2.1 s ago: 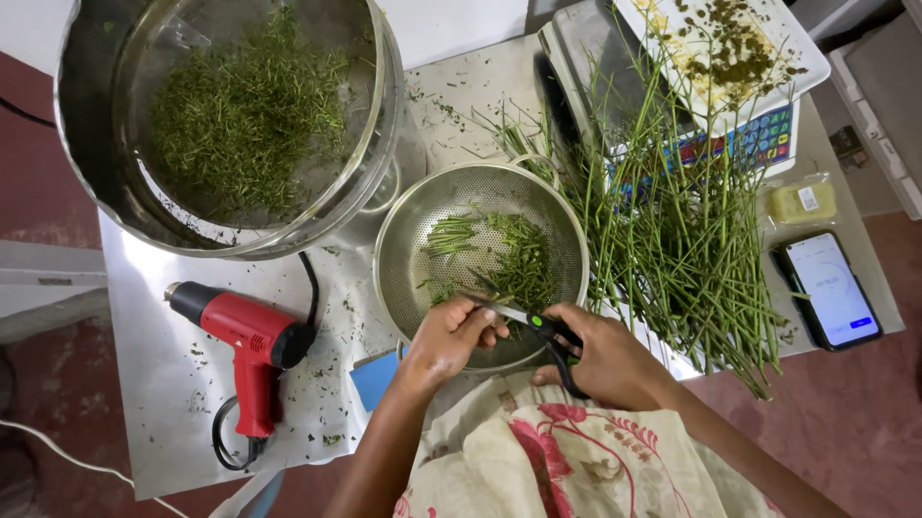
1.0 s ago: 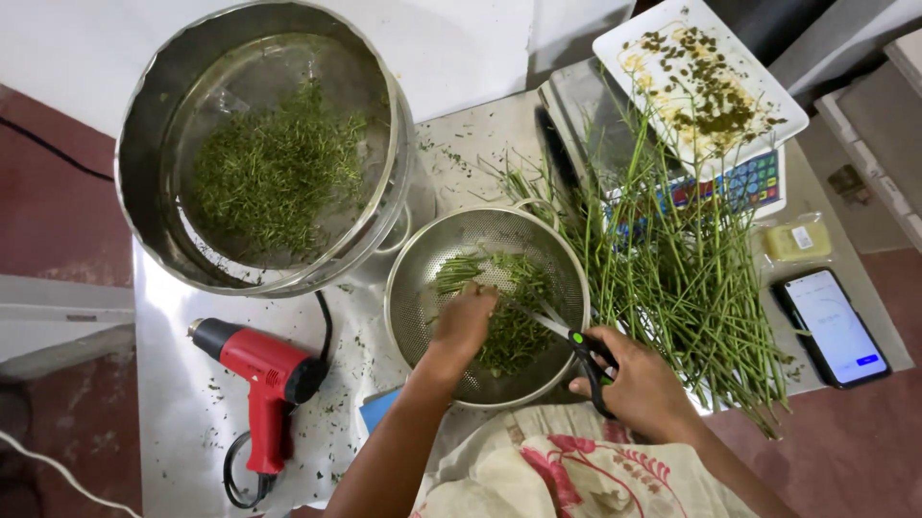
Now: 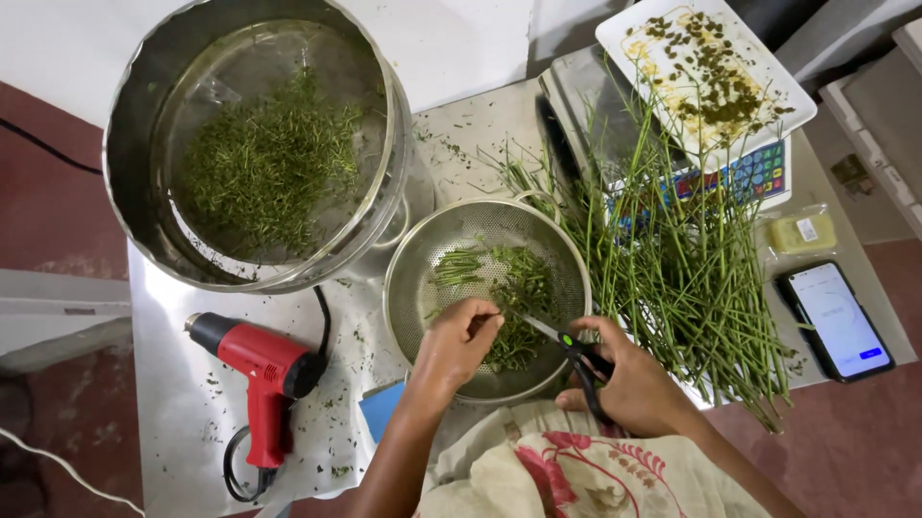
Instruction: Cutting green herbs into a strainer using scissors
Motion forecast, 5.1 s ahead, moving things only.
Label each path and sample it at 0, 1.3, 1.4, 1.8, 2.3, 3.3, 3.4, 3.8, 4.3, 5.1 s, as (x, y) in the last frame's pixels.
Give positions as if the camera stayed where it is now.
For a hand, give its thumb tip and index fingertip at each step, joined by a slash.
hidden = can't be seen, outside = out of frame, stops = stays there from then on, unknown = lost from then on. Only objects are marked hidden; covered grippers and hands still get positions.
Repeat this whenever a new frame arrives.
black-handled scissors with green pivot: (568, 342) (535, 354) (535, 351) (538, 350) (553, 351) (568, 342) (558, 338) (550, 340) (543, 345) (548, 338)
left hand: (500, 319)/(499, 316) (496, 323)/(487, 335) (496, 321)/(487, 332) (505, 324)/(495, 339) (473, 311)/(467, 316) (478, 303)/(481, 303) (484, 309)/(486, 313) (514, 333)/(517, 334) (509, 333)/(514, 341) (498, 334)/(497, 343)
right hand: (555, 404)/(569, 329) (525, 395)/(534, 381) (524, 394)/(535, 376) (523, 394)/(536, 377) (530, 389)/(542, 369) (547, 394)/(556, 326) (541, 401)/(552, 324) (535, 403)/(550, 340) (530, 405)/(544, 353) (536, 389)/(546, 357)

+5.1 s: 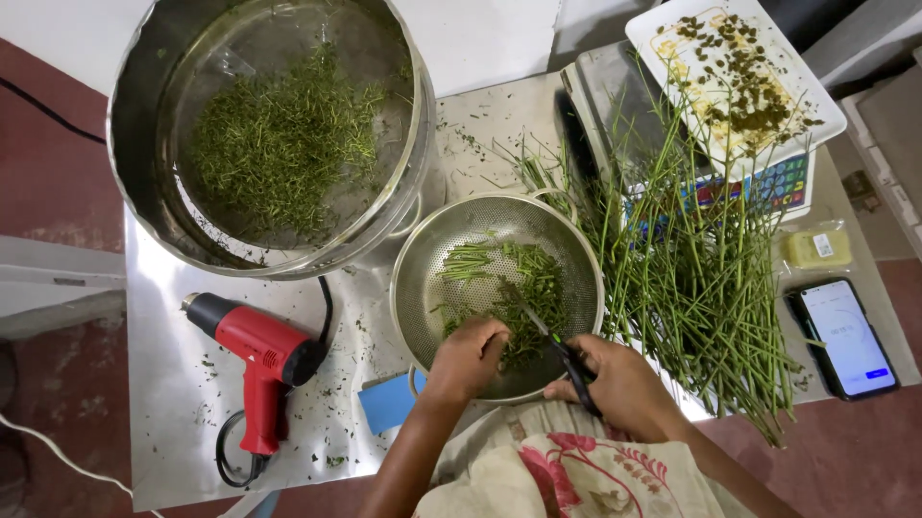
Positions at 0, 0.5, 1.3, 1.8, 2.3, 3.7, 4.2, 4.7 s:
black-handled scissors with green pivot: (558, 342) (581, 330) (618, 328) (619, 314) (607, 330) (591, 339) (585, 333) (585, 334)
left hand: (504, 335)/(502, 343) (442, 213)/(445, 231) (458, 142)/(459, 144) (473, 225)/(479, 220) (452, 269)/(453, 285) (439, 281)/(448, 265) (440, 282)/(448, 261) (442, 269)/(451, 264)
right hand: (543, 394)/(554, 361) (564, 380)/(582, 337) (621, 359)/(613, 330) (602, 343)/(613, 316) (589, 369)/(600, 340) (575, 383)/(587, 352) (571, 375)/(584, 338) (571, 376)/(585, 336)

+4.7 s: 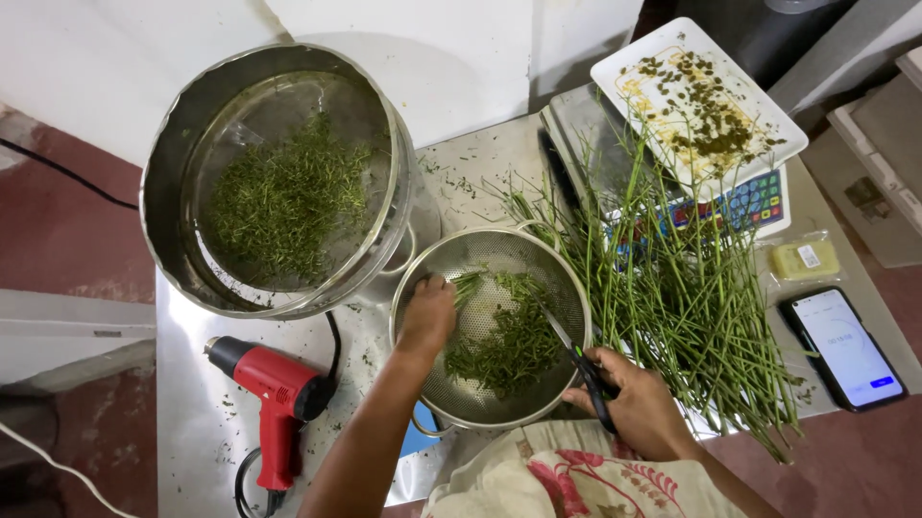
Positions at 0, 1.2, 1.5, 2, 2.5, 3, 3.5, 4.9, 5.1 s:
black-handled scissors with green pivot: (578, 354) (577, 327) (573, 328) (567, 336) (577, 328) (589, 319) (571, 353) (562, 379) (565, 393)
bunch of short green herb stems: (464, 288) (540, 378) (546, 372) (545, 374) (546, 380) (548, 374) (492, 342) (522, 351) (518, 355)
left hand: (444, 301)/(454, 295) (539, 396)/(537, 405) (550, 397)/(541, 406) (551, 395)/(549, 405) (550, 391)/(552, 399) (541, 380)/(556, 389) (484, 359)/(494, 372) (512, 359)/(514, 366) (501, 369)/(503, 369)
right hand: (566, 396)/(579, 356) (550, 367)/(560, 332) (547, 376)/(557, 340) (544, 378)/(552, 346) (546, 369)/(559, 339) (551, 357)/(564, 333) (555, 408)/(566, 329) (547, 420)/(559, 400) (544, 426)/(558, 415)

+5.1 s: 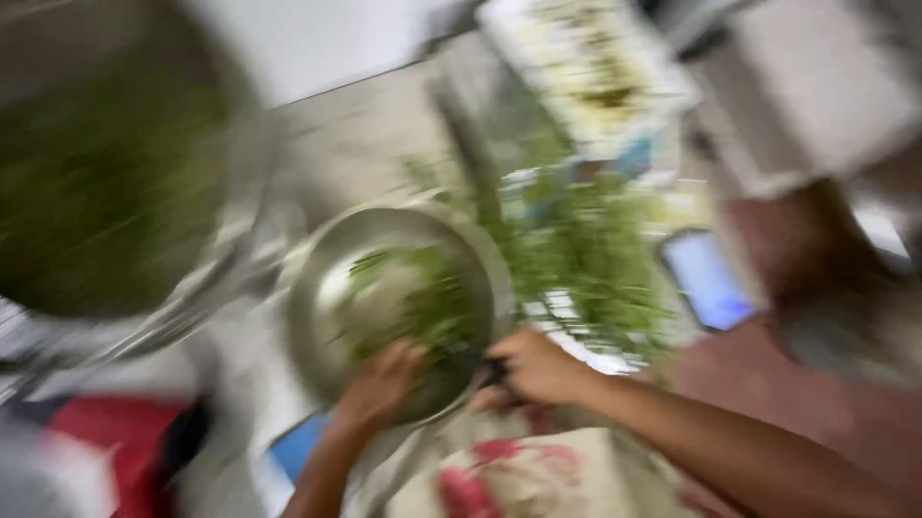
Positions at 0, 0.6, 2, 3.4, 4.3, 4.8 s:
black-handled scissors with green pivot: (490, 370) (489, 368) (473, 354) (471, 363) (496, 333) (488, 336)
bunch of short green herb stems: (430, 334) (419, 354) (436, 330) (420, 332) hidden hidden
left hand: (417, 354)/(418, 351) (410, 353)/(412, 364) (423, 347)/(428, 321) (423, 338)/(417, 360) (329, 270)/(339, 277) (360, 279)/(355, 280)
right hand: (473, 410)/(485, 394) (477, 413)/(513, 388) (470, 439)/(478, 372) (468, 411)/(494, 392) (487, 382)/(503, 362) (485, 384)/(496, 360)

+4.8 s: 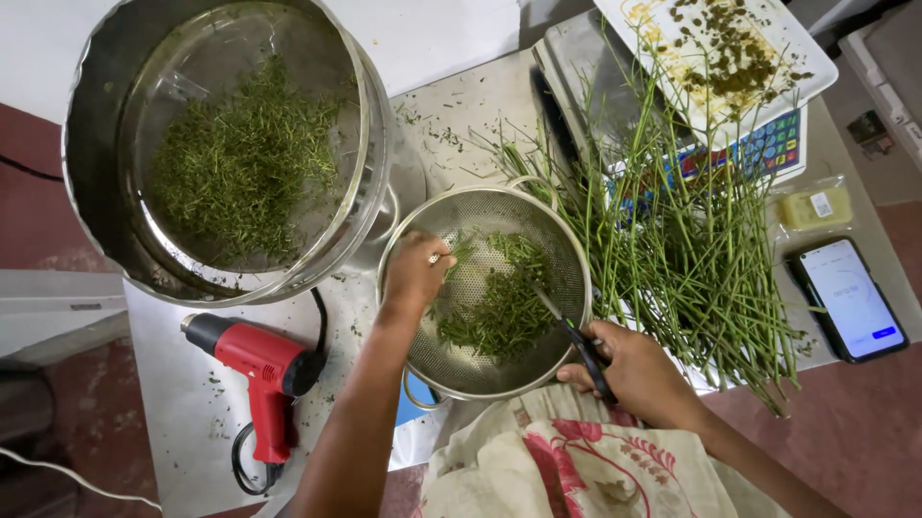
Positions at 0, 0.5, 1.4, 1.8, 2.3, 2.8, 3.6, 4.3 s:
black-handled scissors with green pivot: (569, 329) (569, 330) (578, 333) (564, 343) (549, 340) (543, 349) (553, 348) (540, 355)
small pinch of green herb stems: (455, 252) (459, 253) (486, 287) (525, 320) (518, 322) (516, 326) (501, 313) (510, 334)
left hand: (453, 260)/(448, 261) (443, 241)/(452, 238) (484, 300)/(481, 303) (519, 337)/(515, 340) (513, 336)/(513, 336) (513, 335)/(517, 348) (499, 322)/(491, 334) (507, 337)/(503, 349)
right hand: (559, 376)/(574, 354) (561, 379)/(572, 354) (557, 401)/(578, 347) (550, 409)/(567, 359) (533, 404)/(558, 366) (530, 394)/(558, 385) (536, 396)/(555, 372) (526, 430)/(543, 373)

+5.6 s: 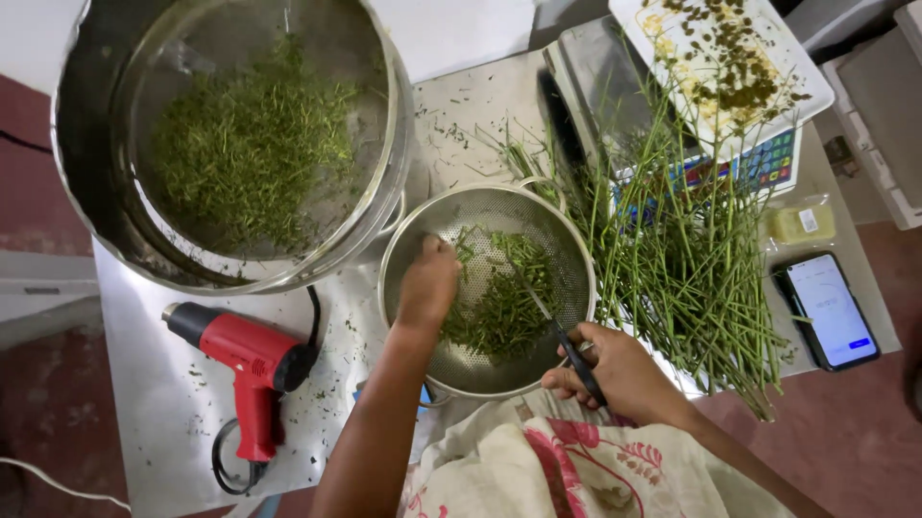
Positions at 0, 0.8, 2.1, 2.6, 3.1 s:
black-handled scissors with green pivot: (559, 332) (573, 327) (544, 320) (553, 314) (549, 311)
small bunch of thin green herb stems: (461, 252) (455, 251) (522, 341) (485, 327) (503, 310)
left hand: (447, 254)/(448, 249) (450, 266)/(453, 261) (537, 358)/(546, 358) (471, 310)/(514, 318) (518, 330)/(530, 338)
right hand: (543, 377)/(561, 360) (555, 369)/(572, 350) (543, 356)/(541, 308) (525, 371)/(538, 318) (532, 357)/(539, 313)

